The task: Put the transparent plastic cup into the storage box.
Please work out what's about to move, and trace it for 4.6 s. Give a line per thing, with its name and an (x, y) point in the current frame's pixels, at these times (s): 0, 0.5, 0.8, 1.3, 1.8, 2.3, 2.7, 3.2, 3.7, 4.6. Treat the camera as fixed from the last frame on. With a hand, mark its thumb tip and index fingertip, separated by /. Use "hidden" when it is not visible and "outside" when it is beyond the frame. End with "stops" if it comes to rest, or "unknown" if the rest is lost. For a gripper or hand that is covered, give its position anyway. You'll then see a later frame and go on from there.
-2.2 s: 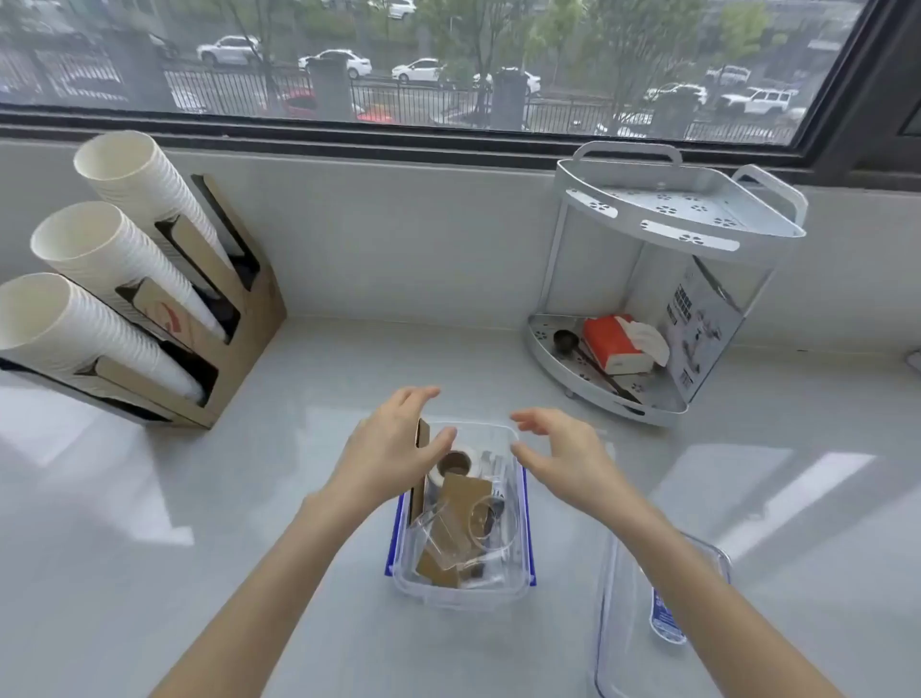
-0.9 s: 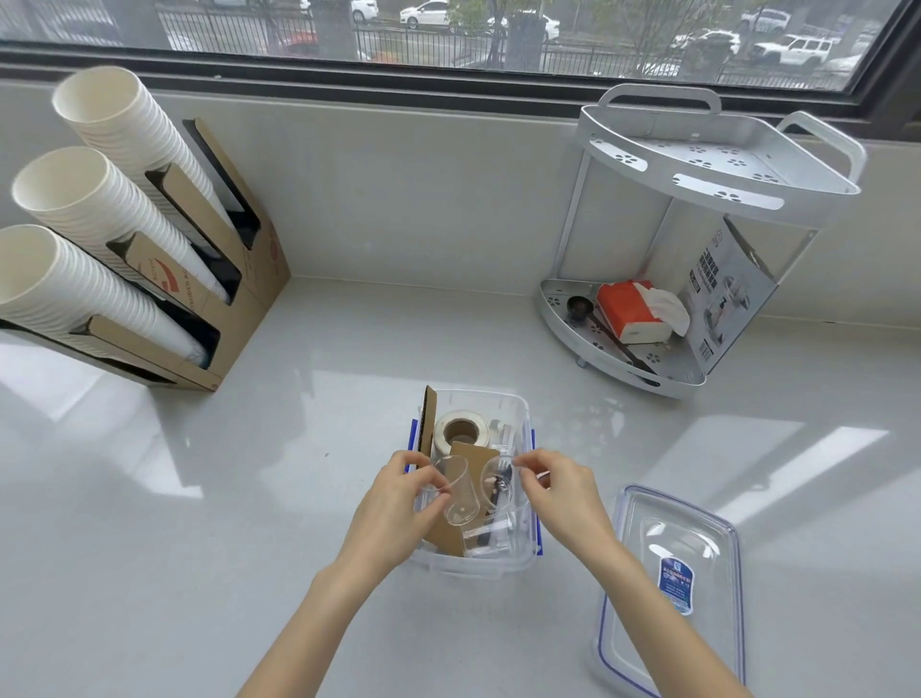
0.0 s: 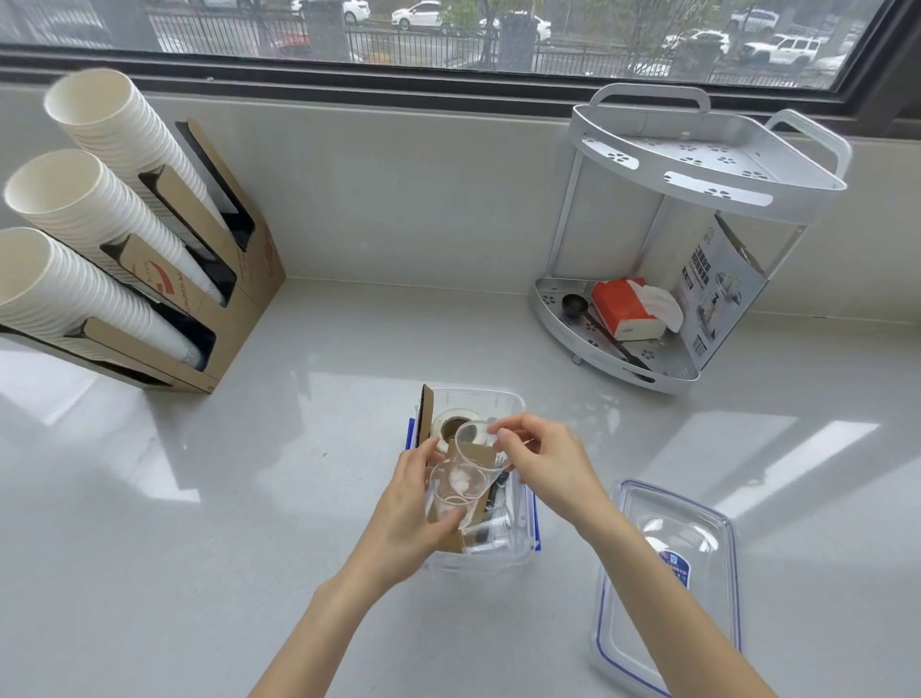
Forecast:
transparent plastic cup: (455, 488) (455, 494) (435, 486) (426, 487) (449, 488) (455, 497) (452, 494) (455, 495) (473, 486) (501, 480)
transparent plastic cup: (478, 448) (459, 481) (438, 475) (429, 477) (452, 478) hidden hidden hidden hidden hidden
transparent plastic cup: (488, 535) (488, 535) (488, 535) (475, 520) (475, 452) (463, 477) (457, 475) (458, 475) (475, 464) (506, 457)
left hand: (467, 502)/(443, 429) (472, 503)/(458, 441) (449, 495)/(432, 435) (442, 496)/(422, 437) (465, 494)/(447, 434) (478, 501)/(462, 436) (476, 497)/(461, 437) (470, 498)/(453, 437) (480, 488)/(460, 423) (468, 483)/(455, 443)
right hand: (501, 427)/(482, 427) (478, 456)/(465, 453) (484, 498)/(476, 470) (477, 513)/(480, 484) (477, 455)/(473, 401) (449, 475)/(443, 417) (477, 465)/(465, 444) (452, 492)/(458, 439) (473, 473)/(483, 434) (508, 455)/(520, 429)

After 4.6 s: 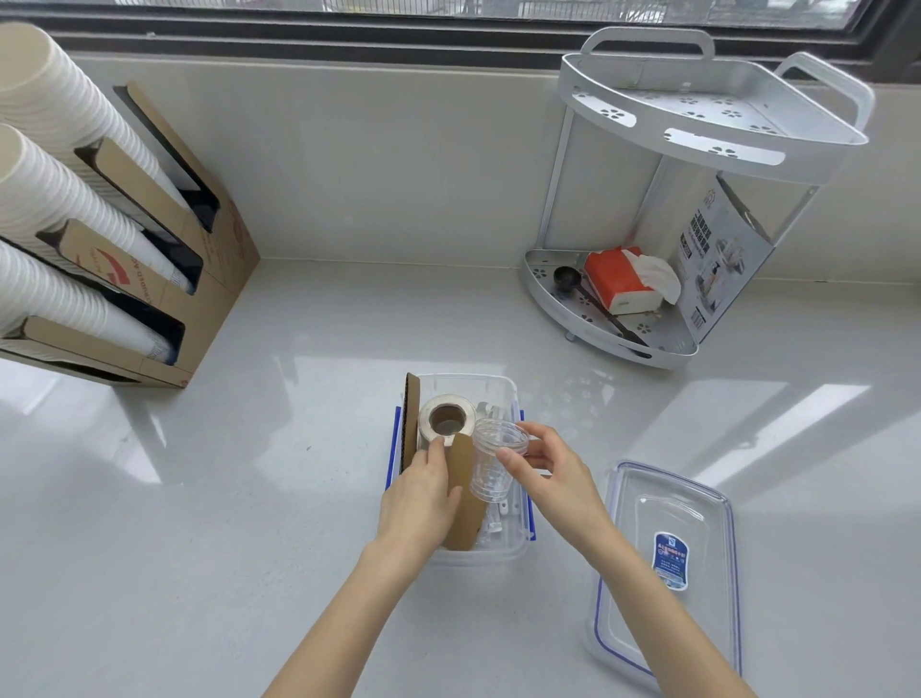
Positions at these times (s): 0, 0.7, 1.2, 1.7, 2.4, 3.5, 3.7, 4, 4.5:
transparent plastic cup: (492, 475) (492, 471) (482, 475) (445, 476) (423, 478) (421, 484) (436, 491) (448, 492) (439, 520)
transparent plastic cup: (497, 450) (498, 449) (486, 450) (452, 457) (427, 461) (422, 472) (433, 479) (448, 479) (438, 492)
brown cardboard piece: (462, 492) (415, 444) (410, 421) (409, 409) (393, 389) (379, 396) (382, 398) (386, 404) (383, 412)
brown cardboard piece: (410, 420) (410, 420) (404, 415) (397, 403) (370, 379) (347, 385) (352, 388) (357, 396) (354, 406)
left hand: (458, 475)/(444, 433) (407, 442)/(398, 450) (404, 441)/(394, 429) (400, 424)/(394, 428) (389, 398)/(379, 405) (376, 399)/(367, 406) (382, 403)/(371, 408) (386, 407)/(375, 413) (382, 411)/(375, 412)
right hand: (499, 448)/(511, 418) (498, 448)/(510, 418) (484, 450)/(499, 418) (442, 469)/(466, 420) (414, 478)/(435, 419) (412, 491)/(414, 424) (426, 497)/(416, 428) (447, 502)/(430, 437) (415, 492)/(443, 462)

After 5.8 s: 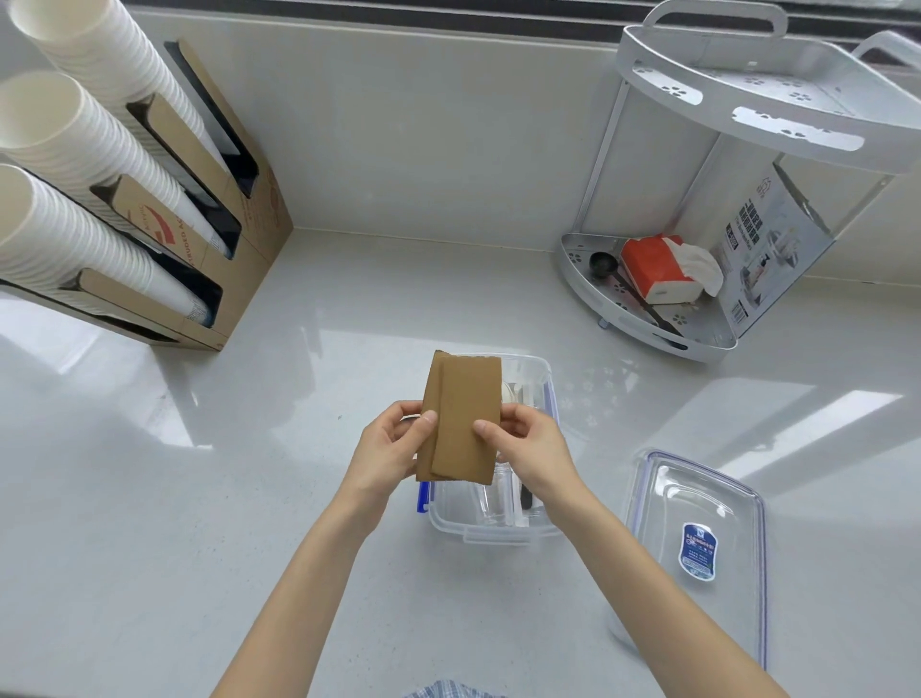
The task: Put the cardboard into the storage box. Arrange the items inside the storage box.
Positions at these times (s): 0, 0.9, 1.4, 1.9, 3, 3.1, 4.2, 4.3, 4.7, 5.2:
transparent plastic cup: (491, 504) (491, 504) (491, 504) (491, 504) hidden hidden (471, 504) stops
brown cardboard piece: (468, 419) (454, 410) (452, 408) (453, 426) (454, 464) (454, 465) (454, 460) (456, 460) (471, 430) (471, 430)
brown cardboard piece: (432, 414) (441, 410) (433, 408) (443, 426) (450, 464) (450, 465) (450, 460) (451, 459) (467, 429) (467, 429)
left hand: (434, 410)/(438, 407) (439, 404)/(442, 402) (434, 393)/(434, 393) (440, 413)/(440, 416) (446, 455)/(433, 435) (446, 456)/(431, 434) (453, 470)/(440, 423) (455, 467)/(438, 421) (453, 428)/(440, 400) (480, 409)/(483, 402)
right hand: (474, 419)/(477, 412) (440, 414)/(454, 399) (449, 417)/(456, 387) (445, 425)/(448, 409) (448, 474)/(443, 447) (450, 475)/(444, 447) (464, 472)/(469, 455) (465, 469)/(470, 454) (499, 427)/(493, 413) (491, 416)/(494, 404)

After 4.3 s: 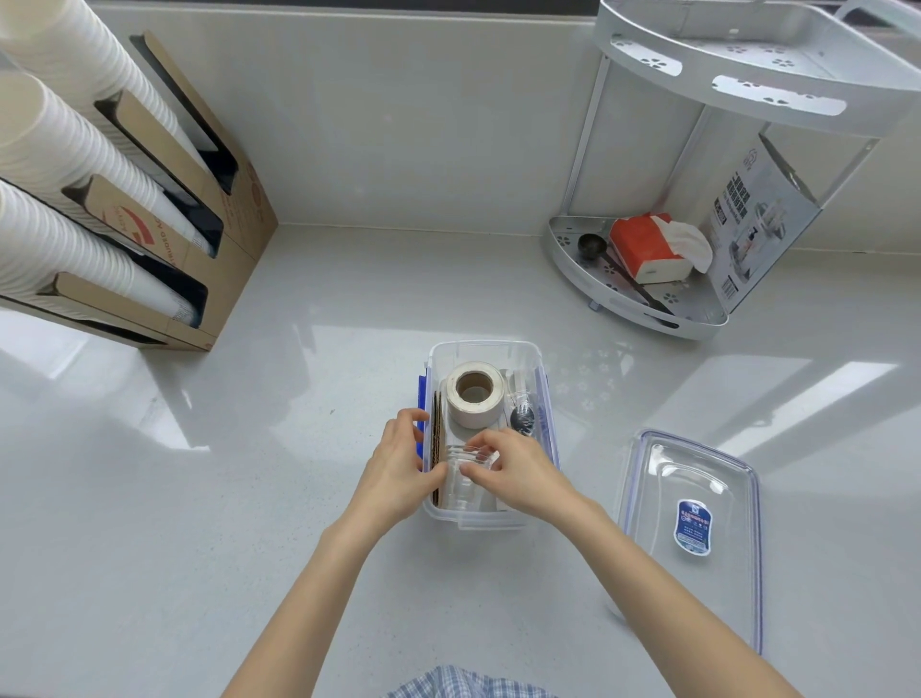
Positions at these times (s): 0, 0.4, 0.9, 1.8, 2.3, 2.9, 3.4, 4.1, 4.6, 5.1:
white tape roll: (475, 391) (475, 391) (476, 369) (461, 377) (464, 387) stops
wrapped black plastic fork: (522, 422) (522, 422) (522, 422) hidden hidden (523, 437) (524, 462) (512, 446) (520, 440) (520, 440)
left hand: (448, 455)/(429, 410) (444, 416)/(430, 389) (471, 397)/(474, 390) (448, 387)/(456, 384) (444, 395)/(456, 385) (523, 430)/(515, 408) (535, 445)/(520, 402) (507, 426)/(496, 408) (502, 426)/(492, 410) (509, 424)/(499, 409)
right hand: (458, 457)/(463, 442) (490, 413)/(484, 400) (482, 403)/(485, 391) (499, 419)/(500, 379) (508, 415)/(501, 378) (539, 398)/(541, 384) (539, 401)/(540, 390) stops

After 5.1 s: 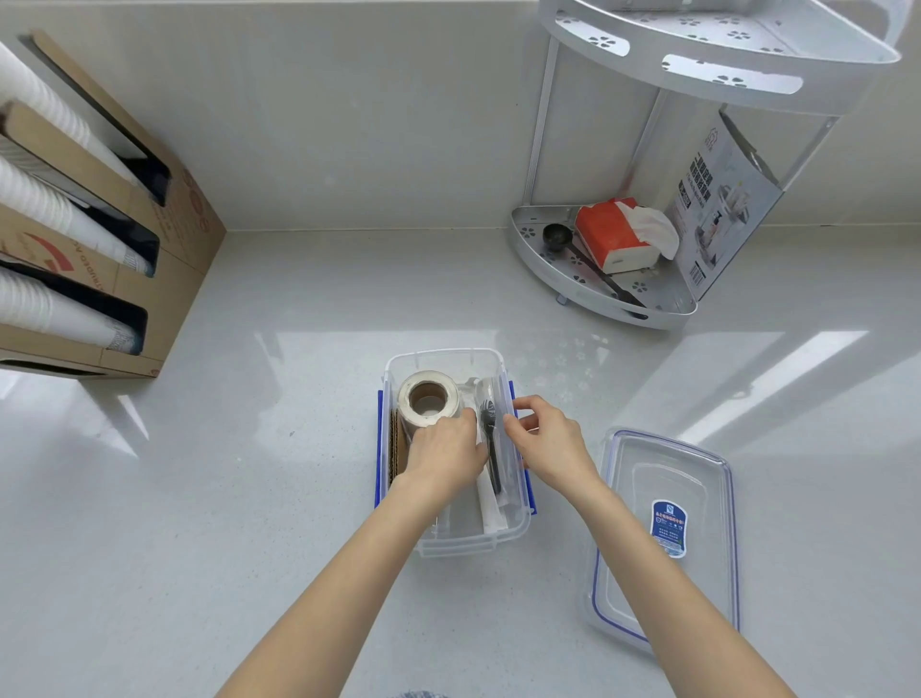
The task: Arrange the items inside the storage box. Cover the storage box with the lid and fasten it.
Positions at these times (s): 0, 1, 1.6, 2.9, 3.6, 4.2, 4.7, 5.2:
clear lid with blue label: (666, 538) (666, 538) (666, 538) (665, 532) (572, 450) (460, 454) stops
left hand: (476, 435)/(467, 419) (395, 450)/(384, 419) (424, 443)/(416, 406) (624, 526)/(602, 505) (508, 449)/(489, 403) (403, 460)/(402, 425) (397, 456)/(391, 425) (400, 461)/(393, 447)
right hand: (505, 412)/(506, 401) (508, 447)/(512, 430) (567, 453)/(563, 440) (729, 520)/(733, 520) (632, 432)/(631, 415) (513, 446)/(512, 419) (504, 441)/(513, 406) (502, 443)/(519, 436)

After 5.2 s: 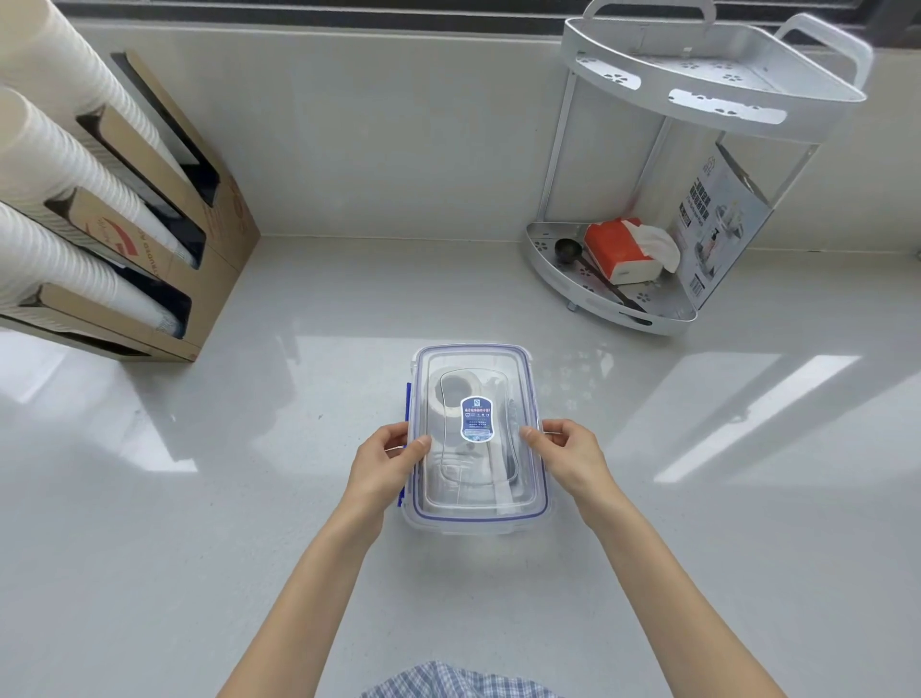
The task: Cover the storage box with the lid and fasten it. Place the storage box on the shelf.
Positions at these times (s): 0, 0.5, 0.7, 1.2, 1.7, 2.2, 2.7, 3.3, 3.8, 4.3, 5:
right hand: (520, 424)/(534, 423) (522, 423)/(528, 430) (527, 420)/(532, 427) (528, 419)/(538, 451) (525, 422)/(532, 429) (520, 426)/(534, 446) (520, 425)/(542, 433) (533, 421)/(534, 436) (530, 423)/(528, 438) (531, 420)/(535, 405) (526, 426)/(522, 435)

